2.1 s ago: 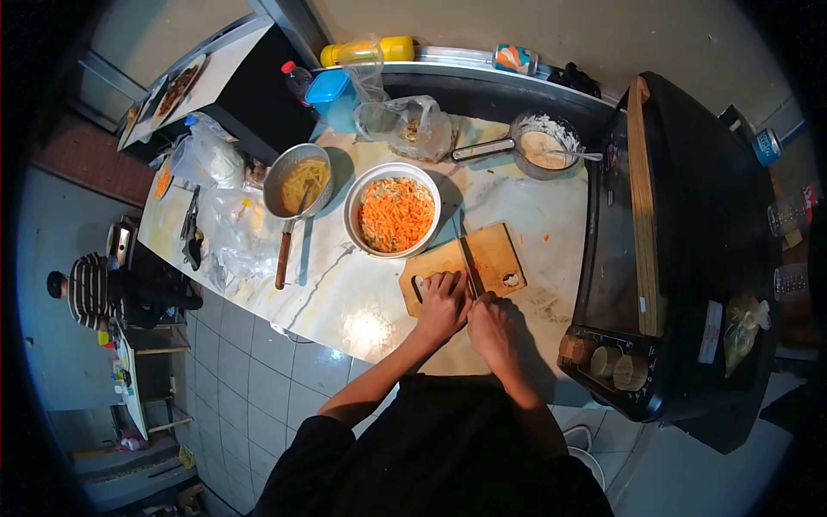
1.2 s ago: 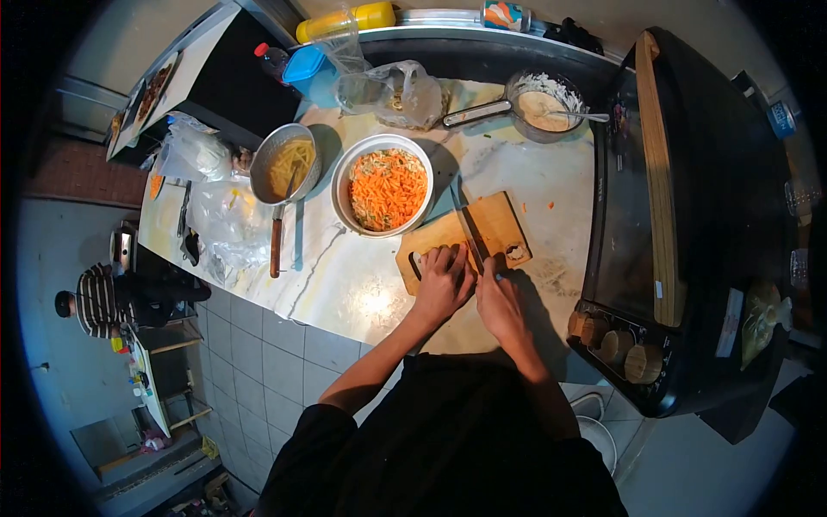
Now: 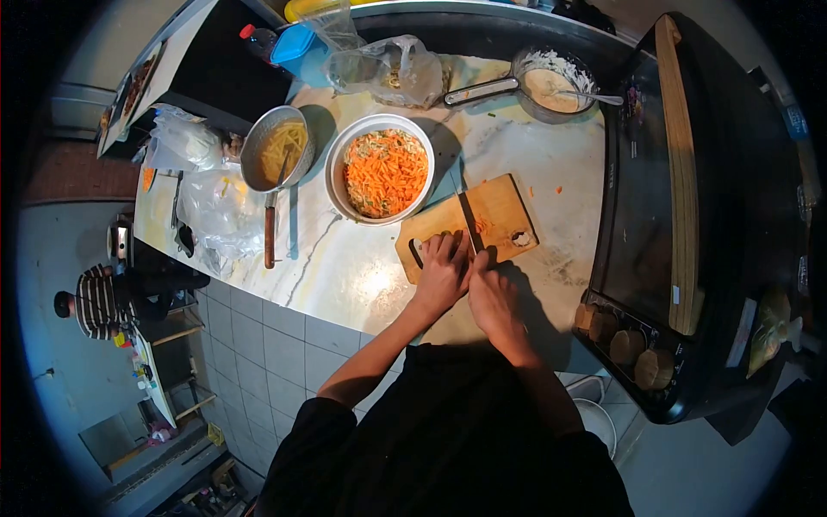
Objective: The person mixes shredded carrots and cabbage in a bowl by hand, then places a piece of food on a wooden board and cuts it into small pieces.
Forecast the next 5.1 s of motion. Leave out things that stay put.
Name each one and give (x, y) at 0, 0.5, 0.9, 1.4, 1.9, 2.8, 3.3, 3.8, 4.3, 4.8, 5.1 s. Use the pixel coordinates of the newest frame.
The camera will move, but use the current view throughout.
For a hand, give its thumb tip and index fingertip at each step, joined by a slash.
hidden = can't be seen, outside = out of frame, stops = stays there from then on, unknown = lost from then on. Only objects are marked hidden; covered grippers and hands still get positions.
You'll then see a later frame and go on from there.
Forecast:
right hand: (474, 272)/(483, 266) (487, 272)/(491, 264) (489, 275)/(493, 262) (472, 272)/(483, 263) (477, 271)/(484, 266) (488, 270)/(491, 261) (477, 272)/(489, 247) (474, 272)/(486, 256) (472, 272)/(483, 262) (473, 270)/(481, 260) (489, 275)/(493, 258)

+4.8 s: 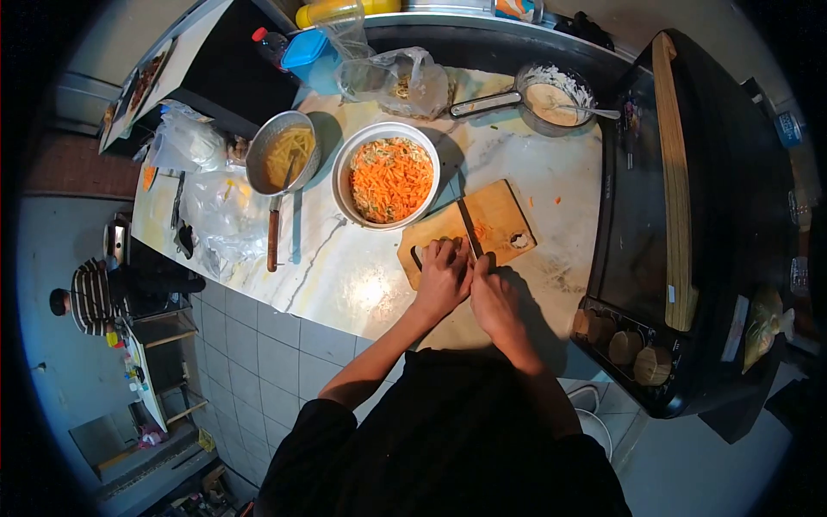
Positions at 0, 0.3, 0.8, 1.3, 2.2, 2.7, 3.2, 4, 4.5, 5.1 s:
large kitchen knife: (473, 239) (476, 241) (491, 239) (504, 240) (483, 250) (483, 251) (426, 211) (400, 187) (457, 191) (475, 205)
bunch of carrot pieces: (478, 233) (474, 240) (474, 236) (474, 236) (472, 232) (471, 228) (407, 184) hidden hidden hidden
left hand: (470, 263)/(466, 237) (470, 260)/(466, 236) (464, 246)/(464, 232) (469, 246)/(462, 223) (467, 239)/(463, 223) (464, 238)/(458, 221) (402, 199)/(392, 182) (351, 179)/(350, 171) (377, 194)/(373, 175) (371, 183)/(374, 165)
right hand: (474, 277)/(482, 267) (489, 282)/(494, 265) (494, 270)/(500, 263) (508, 270)/(515, 270) (481, 278)/(488, 280) (482, 278)/(488, 283) (435, 243)/(442, 249) (420, 214)/(426, 217) (471, 226)/(481, 240) (484, 239)/(492, 254)

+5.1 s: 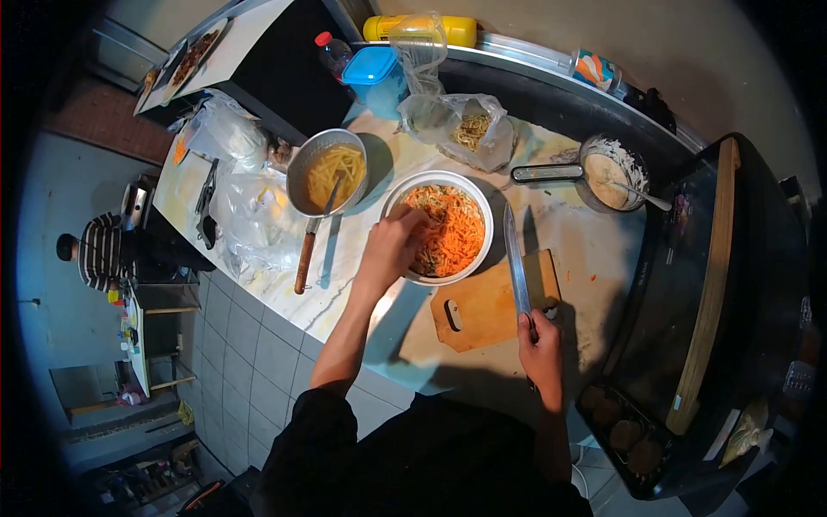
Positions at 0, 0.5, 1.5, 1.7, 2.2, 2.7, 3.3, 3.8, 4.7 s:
left hand: (420, 232)/(426, 215) (442, 250)/(446, 219) (441, 229)/(452, 214) (427, 214)/(437, 197) (452, 239)/(466, 221) (429, 210)/(445, 194) (452, 242)/(467, 221) (438, 221)/(451, 207) (456, 238)/(458, 229)

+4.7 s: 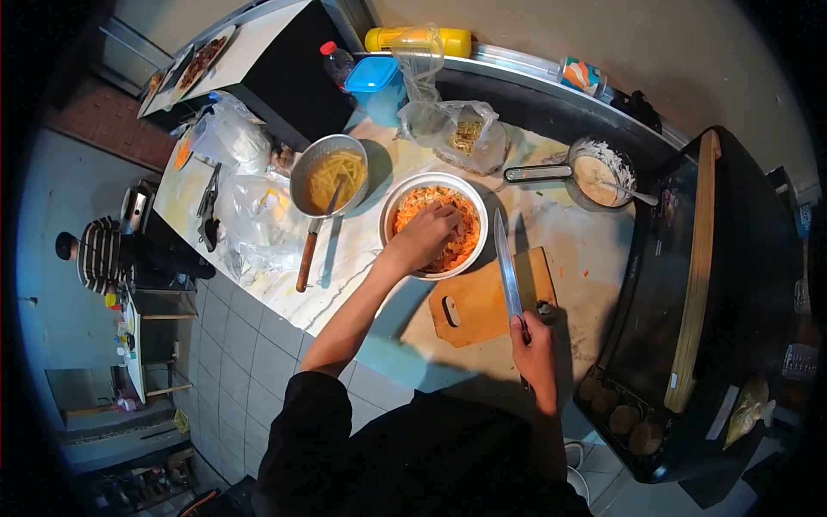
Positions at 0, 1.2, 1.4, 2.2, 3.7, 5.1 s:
large kitchen knife: (509, 278) (513, 281) (515, 283) (518, 299) (515, 295) (519, 292)
small carrot piece: hidden hidden hidden (502, 304) (488, 289) (504, 285)
left hand: (453, 235)/(454, 227) (453, 243)/(455, 238) (453, 241)/(455, 238) (501, 306)/(510, 298) (488, 293)/(491, 277) (498, 290)/(502, 282)
right hand: (514, 314)/(517, 325) (516, 318)/(519, 329) (518, 319)/(521, 331) (519, 328)/(524, 338) stops

